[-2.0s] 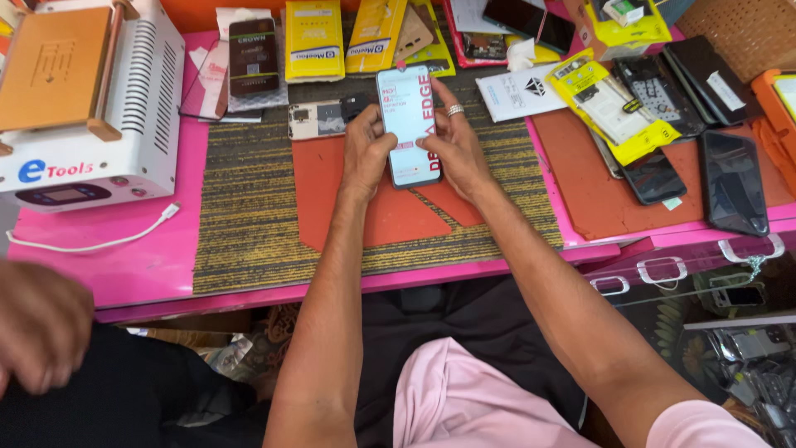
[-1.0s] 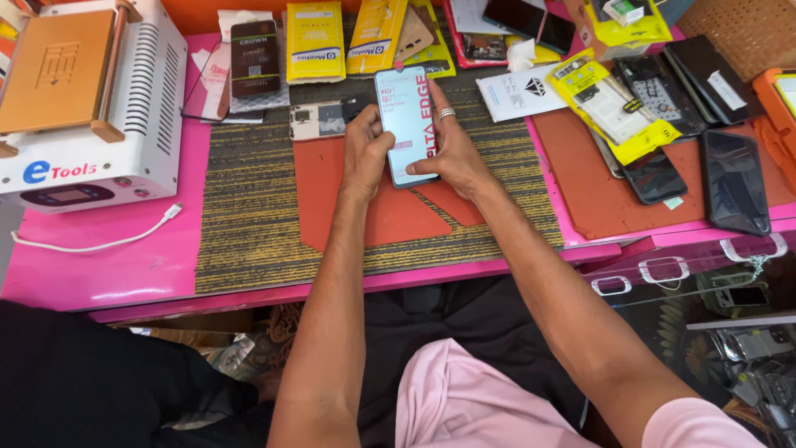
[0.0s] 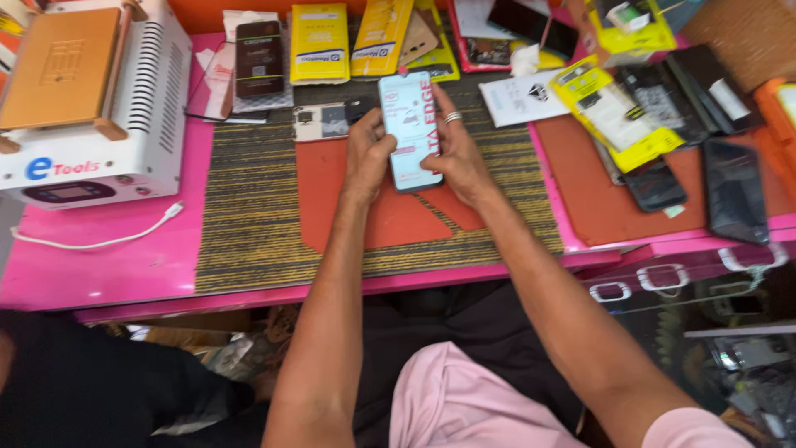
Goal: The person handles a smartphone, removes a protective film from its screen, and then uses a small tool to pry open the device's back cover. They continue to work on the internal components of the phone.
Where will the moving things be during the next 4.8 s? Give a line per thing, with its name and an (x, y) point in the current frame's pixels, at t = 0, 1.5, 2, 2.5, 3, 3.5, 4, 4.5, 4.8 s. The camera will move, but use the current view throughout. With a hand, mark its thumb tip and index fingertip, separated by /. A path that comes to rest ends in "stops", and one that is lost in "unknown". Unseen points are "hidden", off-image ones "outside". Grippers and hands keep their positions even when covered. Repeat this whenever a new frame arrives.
right hand: (427, 168)/(438, 86) (433, 165)/(431, 85) (423, 183)/(431, 85) (419, 182)/(431, 86) (415, 173)/(437, 91) (417, 169)/(433, 90) (406, 182)/(435, 87) (419, 176)/(430, 89) (413, 189)/(430, 88)

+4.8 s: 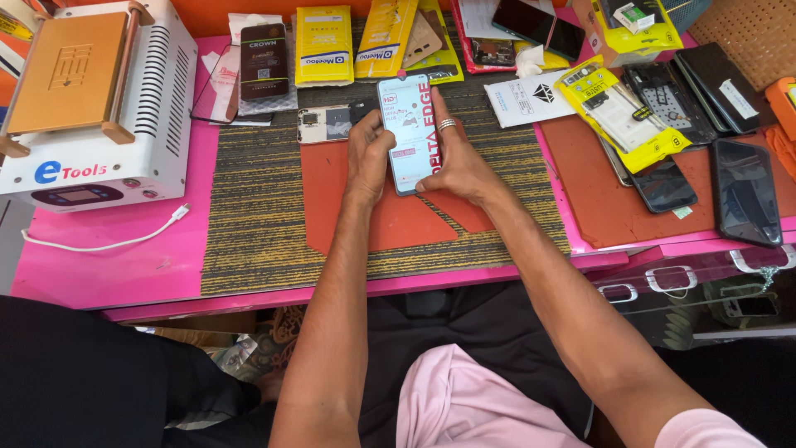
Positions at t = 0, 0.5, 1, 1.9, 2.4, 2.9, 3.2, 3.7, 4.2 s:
right hand: (417, 190)/(435, 87) (418, 153)/(448, 81) (422, 132)/(423, 110) (434, 148)/(439, 87) (434, 148)/(436, 90) (434, 149)/(436, 91) (436, 146)/(437, 89) (419, 150)/(436, 87) (432, 144)/(435, 91)

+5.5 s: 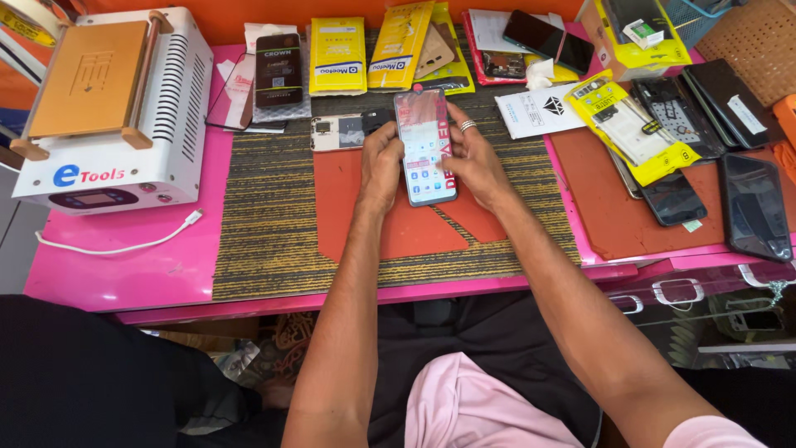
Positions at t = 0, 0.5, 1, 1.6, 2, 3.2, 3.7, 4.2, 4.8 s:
smartphone body with exposed battery and circuit board: (425, 147) (426, 147) (425, 147) (423, 145) (420, 141) (400, 139) stops
left hand: (403, 143)/(418, 134) (402, 144)/(419, 135) (403, 143)/(418, 134) (400, 141)/(414, 135) (397, 139)/(412, 132) (393, 120)/(422, 118) (391, 116)/(424, 130) (393, 115)/(427, 137) (395, 114)/(430, 127)
right hand: (442, 155)/(445, 103) (442, 144)/(446, 105) (428, 154)/(444, 102) (429, 174)/(443, 101) (435, 189)/(445, 108) (426, 140)/(418, 116) (428, 135)/(425, 127) (425, 133)/(428, 126) (432, 135)/(433, 127)

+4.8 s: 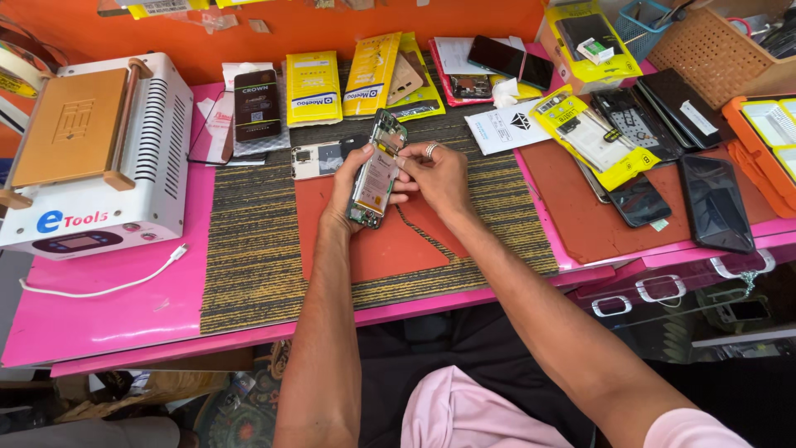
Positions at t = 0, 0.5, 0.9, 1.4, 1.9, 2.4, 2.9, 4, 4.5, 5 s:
left hand: (365, 144)/(400, 153) (354, 139)/(400, 146) (345, 136)/(387, 141) (357, 140)/(395, 149) (347, 141)/(386, 144) (361, 147)/(383, 138) (361, 148)/(389, 144) (369, 153)/(389, 153) (355, 154)/(388, 150) (363, 158)/(383, 141)
right hand: (403, 160)/(404, 152) (403, 169)/(406, 162) (385, 219)/(383, 207) (383, 221)/(375, 215) (385, 210)/(385, 198) (371, 211)/(388, 171) (387, 197)/(406, 160) (397, 193)/(392, 183) (415, 205)/(406, 186) (419, 203)/(409, 190)

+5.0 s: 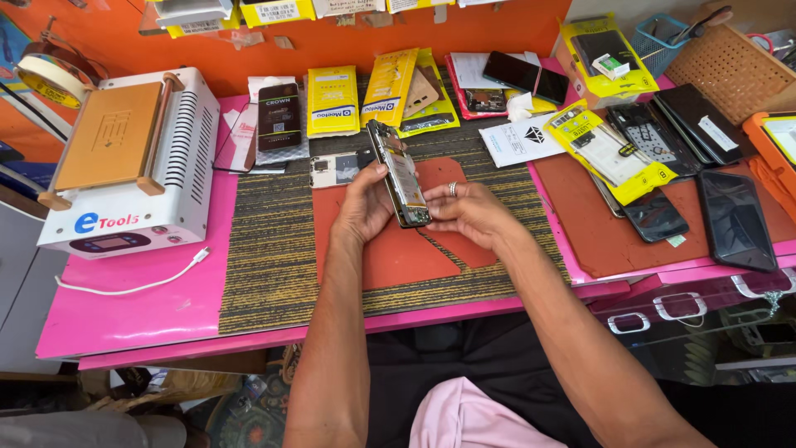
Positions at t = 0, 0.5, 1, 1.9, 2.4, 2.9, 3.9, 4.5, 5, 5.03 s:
smartphone body with exposed battery and circuit board: (402, 174) (421, 160) (460, 179) (493, 180) stops
phone display panel with gold backing: (388, 178) (397, 174) (383, 183) (397, 187) (399, 187) (397, 187) (402, 192) stops
left hand: (382, 165)/(401, 149) (381, 164)/(407, 155) (356, 149)/(403, 154) (378, 150)/(417, 160) (381, 152)/(419, 161) (377, 152)/(416, 159) (388, 170)/(410, 163) (387, 167)/(409, 162) (389, 169)/(415, 159) (390, 170)/(415, 159)
right hand: (435, 210)/(425, 197) (426, 187)/(437, 175) (458, 198)/(477, 177) (420, 157)/(425, 151) (426, 154)/(430, 145) (429, 151)/(435, 146) (420, 150)/(419, 157) (417, 149)/(424, 156) (421, 147)/(422, 146) (421, 146)/(422, 146)

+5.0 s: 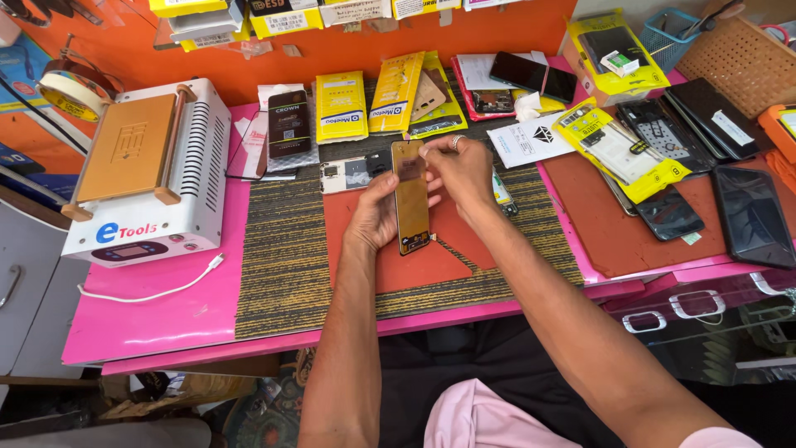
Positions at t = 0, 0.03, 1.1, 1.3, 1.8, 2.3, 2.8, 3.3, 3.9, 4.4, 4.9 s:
smartphone body with exposed battery and circuit board: (500, 189) (500, 189) (500, 189) (500, 189) (500, 189) (500, 189) (500, 189) (500, 189) (500, 189) (491, 169) (530, 125)
clear protective film: hidden hidden hidden hidden (413, 167) (402, 164) (425, 182) (506, 149) hidden hidden hidden
left hand: (395, 175)/(420, 163) (395, 175)/(421, 163) (391, 177)/(423, 165) (394, 179)/(422, 166) (396, 181)/(424, 168) (385, 172)/(416, 164) (369, 165)/(412, 156) (373, 166)/(413, 156) (384, 165)/(418, 160) stops
right hand: (426, 151)/(427, 150) (426, 151)/(427, 150) (428, 149)/(426, 148) (427, 156)/(426, 154) (429, 154)/(428, 162) (421, 167)/(424, 165) (427, 189)/(430, 196) (506, 132)/(504, 133) (648, 92)/(655, 90) (461, 203)/(494, 165) (512, 158)/(543, 115)

